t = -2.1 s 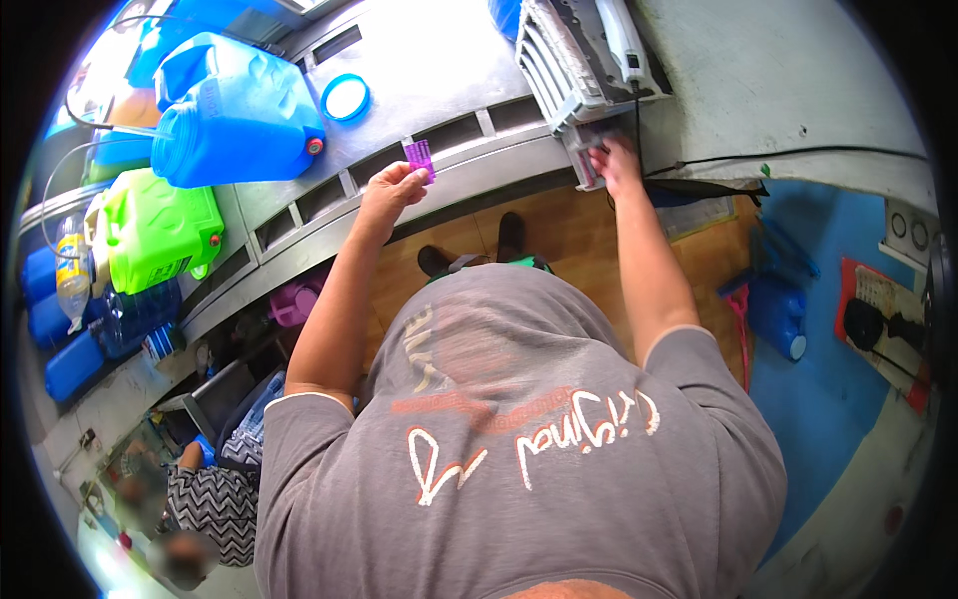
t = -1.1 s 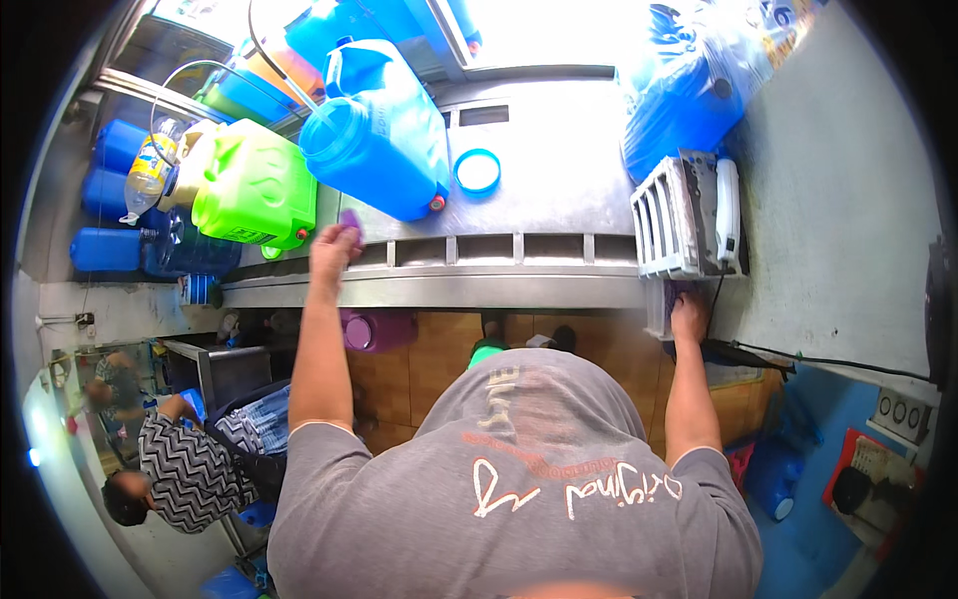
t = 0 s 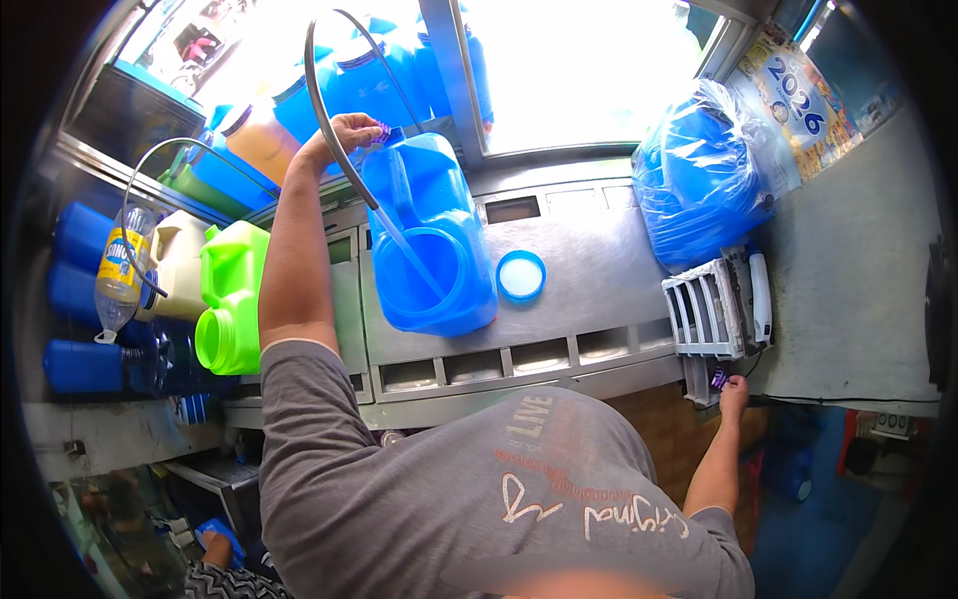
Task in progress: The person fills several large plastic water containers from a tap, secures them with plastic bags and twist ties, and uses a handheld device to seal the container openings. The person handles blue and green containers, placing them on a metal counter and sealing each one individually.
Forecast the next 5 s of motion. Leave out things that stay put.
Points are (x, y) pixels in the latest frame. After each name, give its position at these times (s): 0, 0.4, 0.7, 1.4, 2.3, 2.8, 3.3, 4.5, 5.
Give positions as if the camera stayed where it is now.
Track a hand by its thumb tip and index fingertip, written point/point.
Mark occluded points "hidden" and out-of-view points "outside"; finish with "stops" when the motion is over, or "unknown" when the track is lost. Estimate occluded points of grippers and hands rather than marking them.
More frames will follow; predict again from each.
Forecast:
purple plastic seal sleeve: (383, 135) (394, 130) (393, 128) (404, 131) (391, 129) stops
purple plastic seal sleeve: (720, 382) (721, 376) (717, 375) (699, 357) (605, 346) (587, 371) (521, 342) (499, 336) (491, 328)
left hand: (383, 128)/(382, 130) (396, 126)/(396, 121) (399, 131)/(392, 123) (398, 131)/(392, 125) (549, 374)/(547, 355) (576, 366)/(575, 349) (517, 347)/(518, 347) (491, 335)/(494, 342) (491, 332)/(487, 336)
right hand: (728, 383)/(732, 378) (728, 380)/(732, 376) (727, 378)/(730, 372) (711, 363)/(713, 357) (618, 355)/(619, 325) (596, 365)/(584, 354) (532, 341)/(534, 337) (511, 326)/(512, 329) (487, 331)/(484, 328)

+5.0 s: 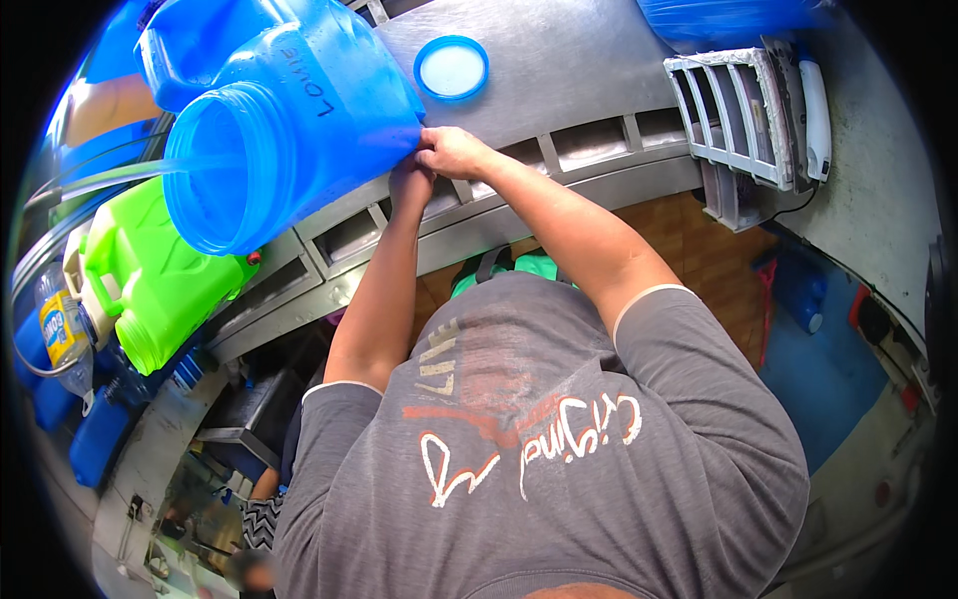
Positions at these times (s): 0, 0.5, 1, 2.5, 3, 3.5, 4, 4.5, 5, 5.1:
white corded heat gun: (816, 117) (815, 111) (822, 117) (489, 158) (490, 160) (487, 162) (488, 161) (487, 152) (496, 149) (495, 142)
left hand: (432, 150)/(429, 156) (421, 147)/(425, 147) (399, 147)/(420, 139) (400, 127)/(408, 122) (394, 130)/(404, 124) (394, 130)/(406, 125) (394, 130)/(413, 123) (404, 126)/(416, 127) stops
right hand: (420, 157)/(417, 152) (814, 141)/(839, 148) (815, 141)/(811, 138) (510, 204)/(510, 168) (508, 200)/(506, 168) (507, 202)/(505, 166) (510, 200)/(510, 165) (507, 184)/(503, 151) (523, 178)/(515, 151) (520, 171)/(512, 144)

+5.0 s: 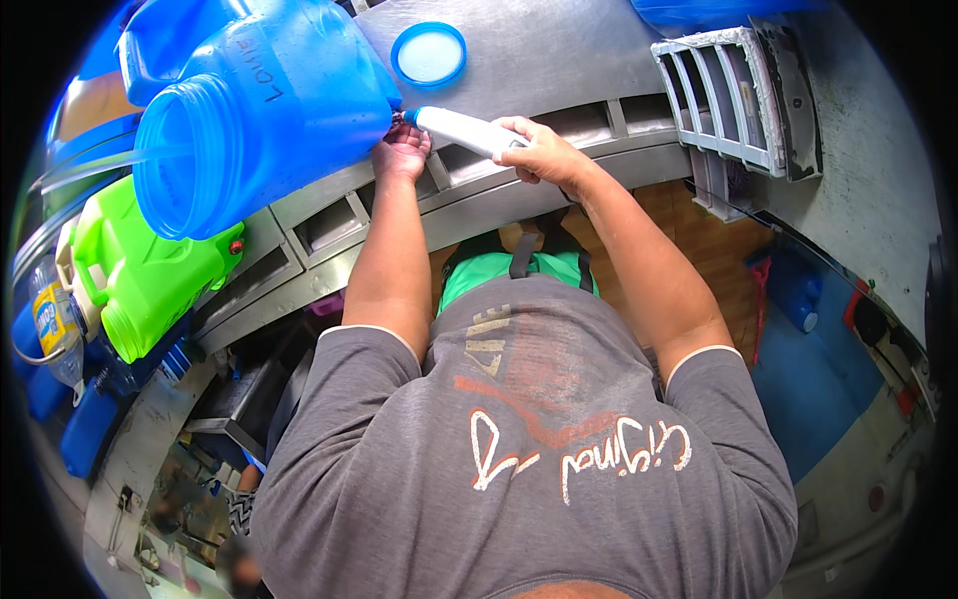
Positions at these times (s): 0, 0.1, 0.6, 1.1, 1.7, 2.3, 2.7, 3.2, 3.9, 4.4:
white corded heat gun: (469, 133) (467, 126) (473, 129) (458, 161) (454, 143) (463, 112) (460, 84) (489, 29) hidden hidden
left hand: (380, 117)/(395, 119) (379, 117)/(395, 120) (378, 119)/(396, 121) (372, 120)/(394, 119) (369, 195)/(374, 191) (350, 218)/(350, 215) (287, 200)/(283, 193) unknown
right hand: (496, 162)/(491, 136) (492, 154)/(488, 128) (498, 137)/(490, 128) (482, 194)/(477, 163) (474, 173)/(475, 132) (492, 121)/(480, 102) (488, 76)/(473, 73) (539, 25)/(522, 24) unknown

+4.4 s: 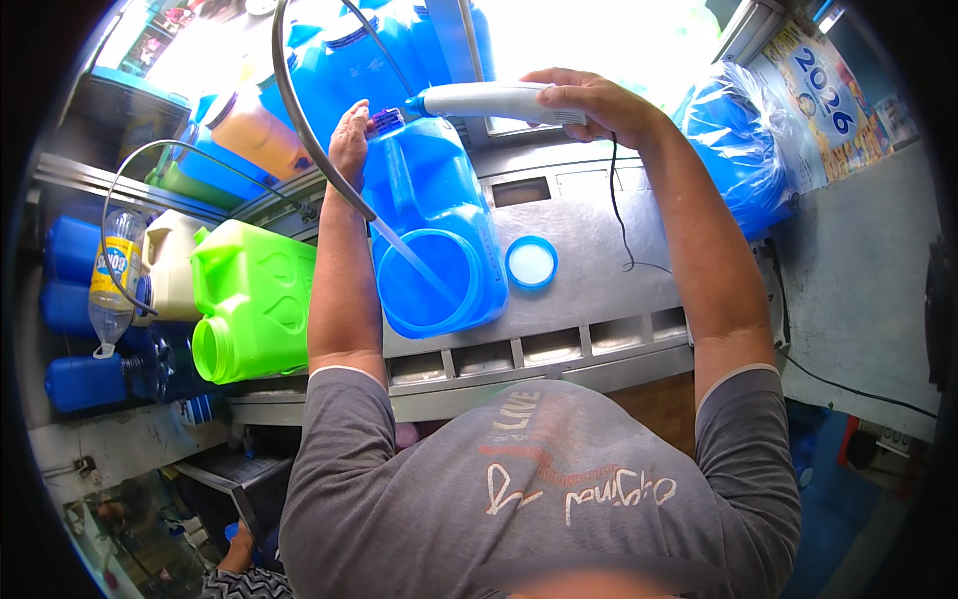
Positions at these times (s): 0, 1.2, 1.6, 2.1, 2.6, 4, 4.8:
white corded heat gun: (498, 102) (486, 106) (478, 100) (474, 99) (453, 64) (446, 76) (486, 83)
left hand: (360, 108)/(366, 102) (359, 112)/(368, 108) (361, 110)/(368, 102) (363, 111)/(370, 101) (363, 112)/(369, 101) (363, 101)/(379, 106) (386, 112)/(386, 102)
right hand: (536, 106)/(527, 88) (517, 105)/(509, 90) (507, 100)/(501, 82) (506, 95)/(498, 77) (467, 54)/(473, 37) (460, 68)/(464, 48) (537, 76)/(524, 73)

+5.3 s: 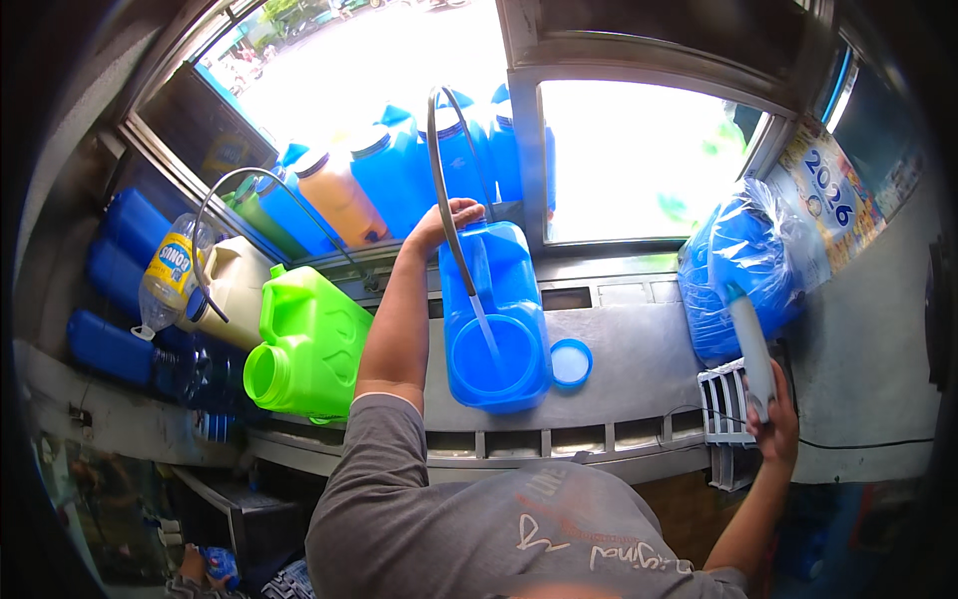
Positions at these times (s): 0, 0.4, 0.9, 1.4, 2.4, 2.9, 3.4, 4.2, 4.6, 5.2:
white corded heat gun: (751, 352) (814, 407) (795, 392) stops
left hand: (479, 210)/(476, 206) (469, 213)/(464, 203) (482, 216)/(470, 206) (477, 214)/(471, 208) (489, 219)/(456, 223) (488, 216)/(471, 222) (417, 189)/(400, 177) (511, 388)/(428, 337) (513, 373)/(436, 334) (411, 400)/(342, 376)
right hand: (776, 404)/(773, 361) (822, 439)/(826, 416) (803, 413)/(804, 402) (781, 426)/(798, 420) (784, 420)/(808, 413) (878, 300)/(888, 247) (601, 318)/(600, 297) (623, 391)/(620, 369) (656, 408)/(652, 388) (574, 440)/(569, 419)

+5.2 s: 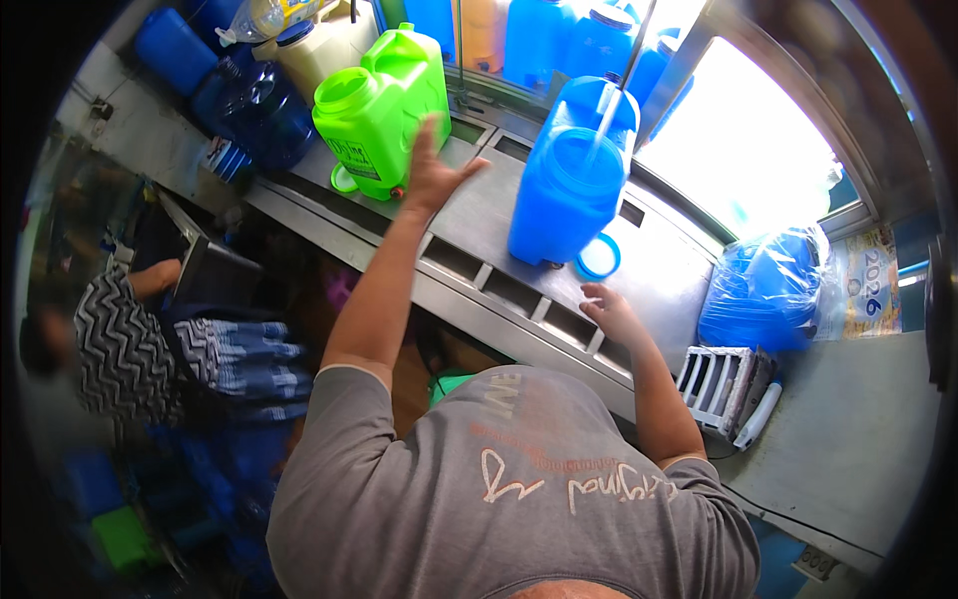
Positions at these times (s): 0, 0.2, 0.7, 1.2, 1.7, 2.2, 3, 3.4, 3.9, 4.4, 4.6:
green plastic water container: (382, 112) (382, 112) (397, 115) (414, 124) (394, 107) (402, 107) (418, 112) (424, 120) (421, 116) (407, 118) (403, 114)
small green screw cap: hidden hidden hidden hidden hidden hidden hidden (333, 147) (345, 93) (359, 45) (411, 25)
left hand: (482, 165)/(430, 114) (356, 117)/(297, 91) (365, 116)/(340, 84) (369, 136)/(340, 91) (369, 116)/(341, 85) (375, 118)/(345, 84) (381, 121)/(346, 84) (330, 123)/(325, 114) (360, 182)/(358, 171) (363, 53)/(362, 47) (413, 26)/(415, 23)
right hand: (583, 307)/(586, 289) (538, 302)/(546, 288) (427, 173)/(437, 162) (452, 115)/(455, 128) (487, 102)/(495, 119) (498, 96)/(496, 114) (437, 85)/(449, 83) (425, 82)/(442, 78) (421, 84)/(440, 77) (413, 91)/(436, 83) (408, 90)/(434, 81)

